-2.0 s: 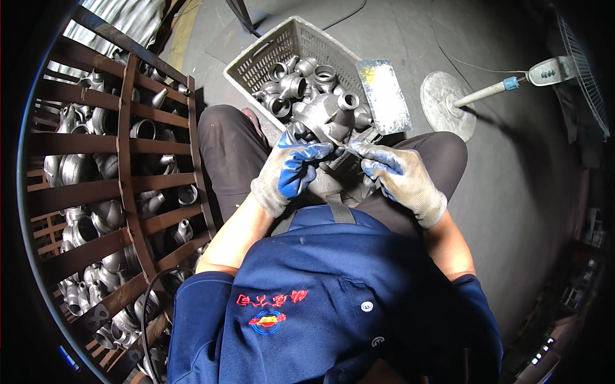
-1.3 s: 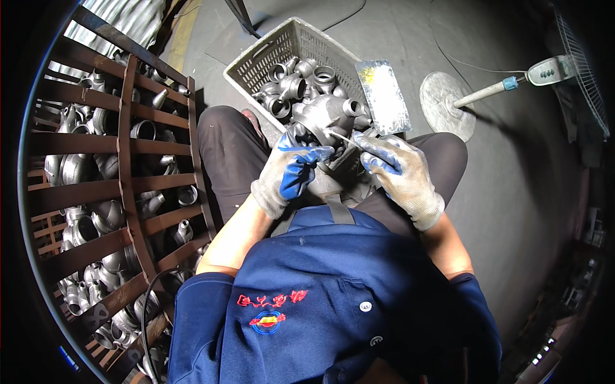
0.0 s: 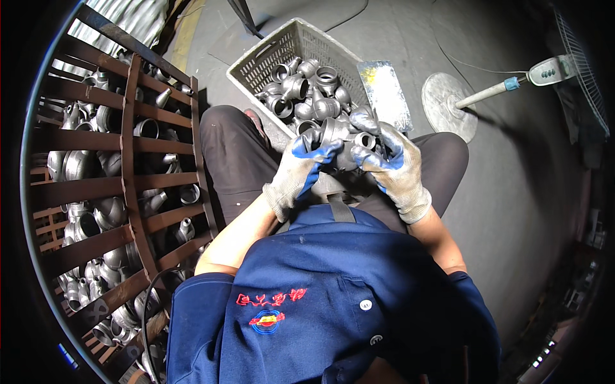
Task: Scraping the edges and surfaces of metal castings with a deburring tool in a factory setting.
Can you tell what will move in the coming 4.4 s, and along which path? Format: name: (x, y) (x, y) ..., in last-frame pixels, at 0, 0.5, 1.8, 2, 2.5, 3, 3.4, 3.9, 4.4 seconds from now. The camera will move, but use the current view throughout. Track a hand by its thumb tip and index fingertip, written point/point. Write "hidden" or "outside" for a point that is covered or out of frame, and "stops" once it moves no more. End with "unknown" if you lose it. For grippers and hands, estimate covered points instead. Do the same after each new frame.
silver metal valve casting: (336, 142) (344, 140) (349, 133) (346, 137) (335, 139) (335, 140) (330, 136) hidden hidden
thin metal scraping tool: (377, 125) (385, 128) (405, 112) (399, 117) (389, 121) (388, 121) (378, 122) (366, 123) (356, 124)
left hand: (336, 145)/(337, 146) (343, 156)/(338, 124) (314, 134)/(323, 127) (312, 132)/(319, 132) (299, 125)/(311, 131) (296, 123)/(309, 132) (315, 119)/(317, 112) unknown
right hand: (357, 151)/(362, 121) (361, 147)/(371, 120) (391, 123)/(383, 119) (383, 123)/(379, 123) (377, 127)/(375, 129) (378, 129)/(367, 123) (382, 133)/(370, 128) (365, 144)/(354, 137) (357, 143)/(347, 137)

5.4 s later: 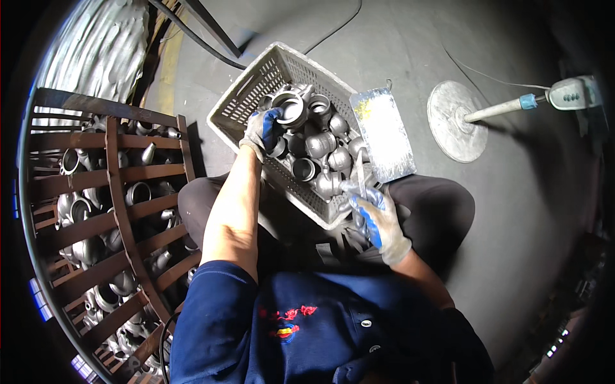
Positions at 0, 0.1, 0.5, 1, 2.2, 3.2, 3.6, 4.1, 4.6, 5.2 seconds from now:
silver metal valve casting: (291, 108) (301, 112) (329, 201) (326, 183) (306, 215) (297, 230) (292, 240) (295, 234) (307, 226) (316, 224)
thin metal scraping tool: (360, 176) (371, 179) (391, 176) (391, 162) (327, 213) (332, 229) (327, 233) (326, 234) (356, 217) (361, 213)
left hand: (281, 123)/(283, 115) (286, 119)/(294, 117) (304, 188)/(320, 182) (281, 178)/(292, 174) (285, 210)/(297, 192) (286, 225)/(290, 206) (278, 223)/(293, 217) (285, 218)/(296, 217) (295, 220)/(303, 216) (297, 225)/(306, 203)
right hand: (353, 197)/(347, 189) (360, 195)/(353, 182) (374, 183)/(369, 169) (369, 177)/(366, 168) (353, 241)/(343, 214) (363, 251)/(353, 239) (357, 252)/(348, 241) (358, 252)/(349, 238) (345, 236)/(347, 195) (348, 229)/(342, 199)

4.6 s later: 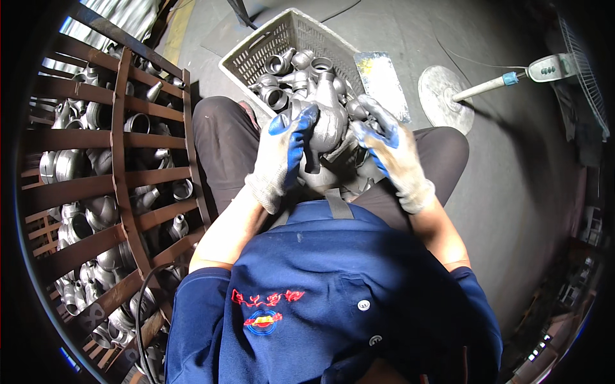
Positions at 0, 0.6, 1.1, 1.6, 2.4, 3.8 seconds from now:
silver metal valve casting: (325, 125) (330, 132) (346, 144) (351, 126) (329, 124) (323, 123)
thin metal scraping tool: (370, 119) (372, 123) (387, 108) (407, 101) (382, 104) (373, 108)
left hand: (313, 119)/(319, 122) (310, 135)/(319, 116) (339, 118)/(350, 118) (336, 147)/(323, 110) (288, 114)/(297, 112) (290, 111)/(299, 118)
right hand: (363, 130)/(360, 104) (361, 136)/(354, 113) (373, 114)/(358, 107) (390, 109)/(380, 100) (368, 129)/(364, 108) (369, 116)/(361, 124)

